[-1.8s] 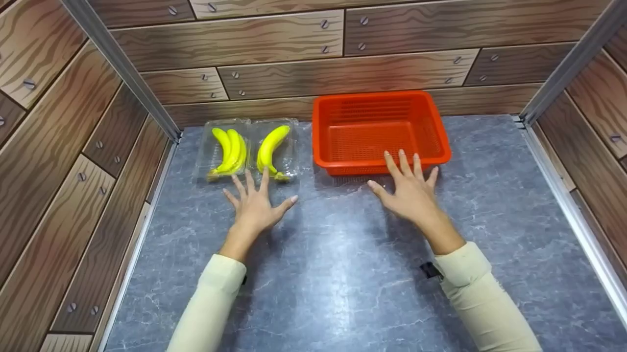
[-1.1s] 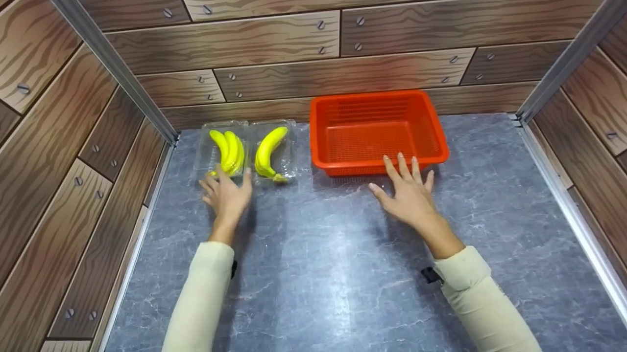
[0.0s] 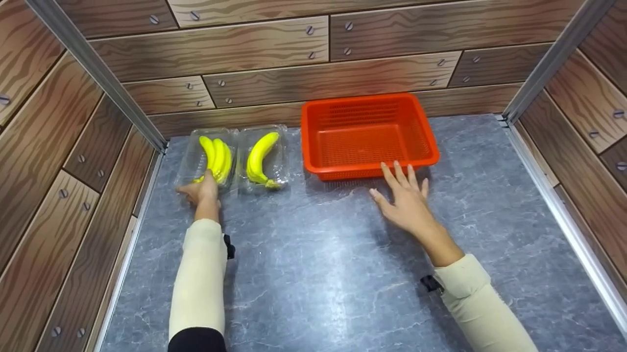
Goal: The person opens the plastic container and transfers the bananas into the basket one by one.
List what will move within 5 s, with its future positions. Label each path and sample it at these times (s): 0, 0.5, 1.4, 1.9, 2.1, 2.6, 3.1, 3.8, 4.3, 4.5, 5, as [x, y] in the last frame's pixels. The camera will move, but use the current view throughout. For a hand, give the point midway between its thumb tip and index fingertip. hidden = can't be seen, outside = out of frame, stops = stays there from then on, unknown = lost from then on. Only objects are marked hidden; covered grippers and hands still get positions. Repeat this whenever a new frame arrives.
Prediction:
clear plastic clamshell container: [209, 158] [208, 159] [197, 171] [189, 185] [189, 191] [198, 209] [205, 219] [215, 224] [234, 226] [243, 225] [271, 222]
bunch of yellow bananas: [218, 159] [217, 159] [208, 173] [201, 190] [200, 198] [203, 216] [206, 226] [214, 231] [232, 234] [243, 233] [270, 229]
left hand: [205, 185] [206, 182] [182, 199] [172, 207] [170, 208] [176, 213] [183, 218] [193, 223] [211, 223] [220, 222] [246, 218]

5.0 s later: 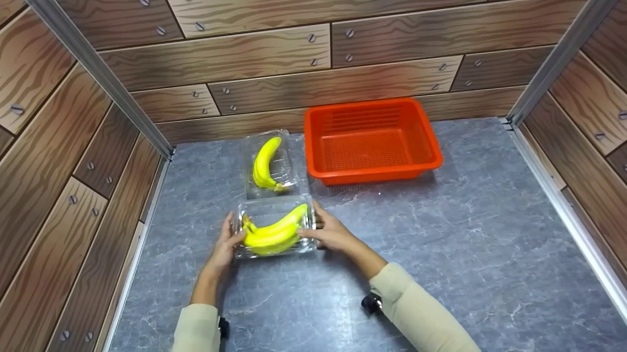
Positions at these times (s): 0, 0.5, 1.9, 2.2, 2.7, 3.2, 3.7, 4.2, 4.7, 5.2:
clear plastic clamshell container: [275, 227] [301, 221] [326, 219] stops
bunch of yellow bananas: [274, 234] [299, 229] [322, 226] stops
left hand: [251, 223] [275, 219] [302, 230] stops
right hand: [316, 218] [341, 214] [367, 212] [368, 212] [338, 226] [325, 227] stops

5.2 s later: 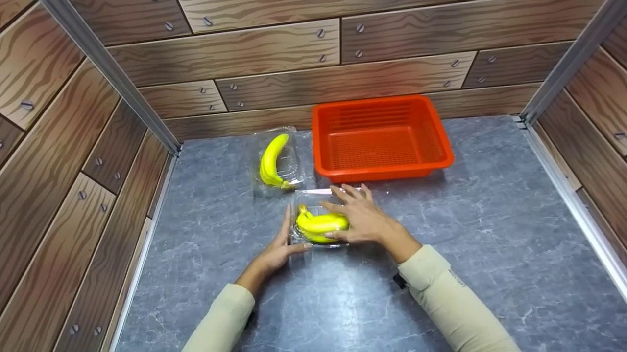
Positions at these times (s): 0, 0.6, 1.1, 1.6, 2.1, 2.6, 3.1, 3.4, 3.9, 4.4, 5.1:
left hand: [309, 227] [309, 228] [310, 227] [310, 227] [310, 227] [310, 228] [309, 228] [310, 228] [310, 231] [308, 238] [307, 241]
right hand: [331, 222] [332, 220] [332, 220] [344, 223] [357, 223] unknown

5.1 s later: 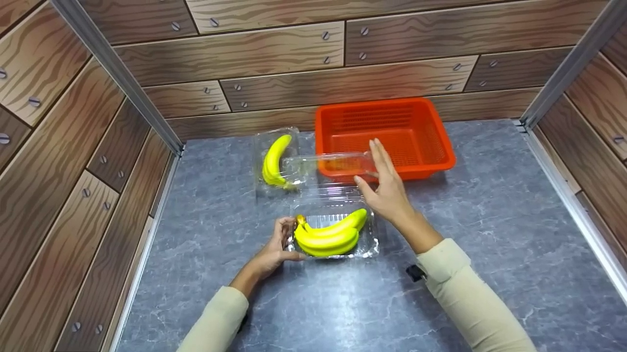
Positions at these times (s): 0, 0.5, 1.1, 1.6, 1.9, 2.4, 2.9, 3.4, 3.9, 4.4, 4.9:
bunch of yellow bananas: [330, 238] [330, 238] [329, 239] [327, 240] [327, 239] [327, 240] [328, 237] [331, 226] [364, 218] [406, 204] [416, 167]
right hand: [371, 165] [366, 196] [338, 237] [334, 244] [335, 245] [335, 245] [336, 242] [342, 232] [376, 226] [417, 212] [426, 174]

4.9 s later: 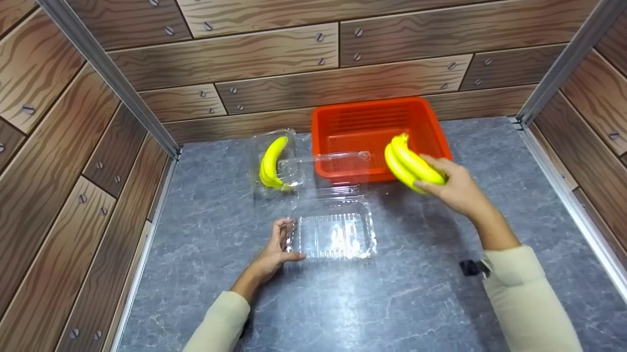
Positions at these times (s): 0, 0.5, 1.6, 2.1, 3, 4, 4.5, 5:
bunch of yellow bananas: [410, 167] [410, 134] [389, 149] [388, 148] [388, 148] [394, 145] [400, 147] [400, 147]
right hand: [422, 174] [417, 136] [397, 159] [395, 158] [396, 157] [402, 143] [393, 173] [375, 214]

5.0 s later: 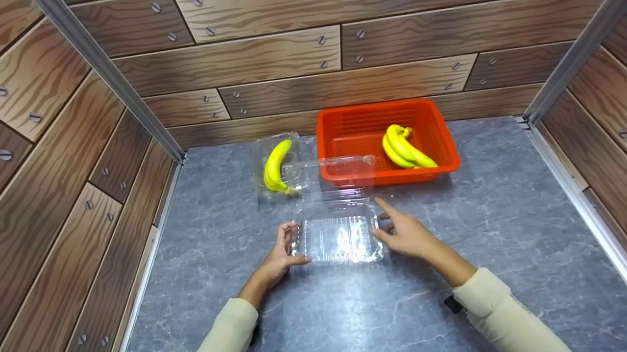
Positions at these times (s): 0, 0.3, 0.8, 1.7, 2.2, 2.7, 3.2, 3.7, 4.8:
clear plastic clamshell container: [335, 219] [336, 219] [335, 219] [329, 219] [313, 222] [293, 223] [278, 226] [250, 227] [222, 225]
left hand: [313, 245] [313, 246] [313, 246] [308, 249] [294, 254] [275, 255] [255, 257] [230, 252] [189, 248]
right hand: [380, 217] [378, 225] [377, 225] [372, 226] [357, 229] [340, 231] [320, 236] [297, 238] [263, 242]

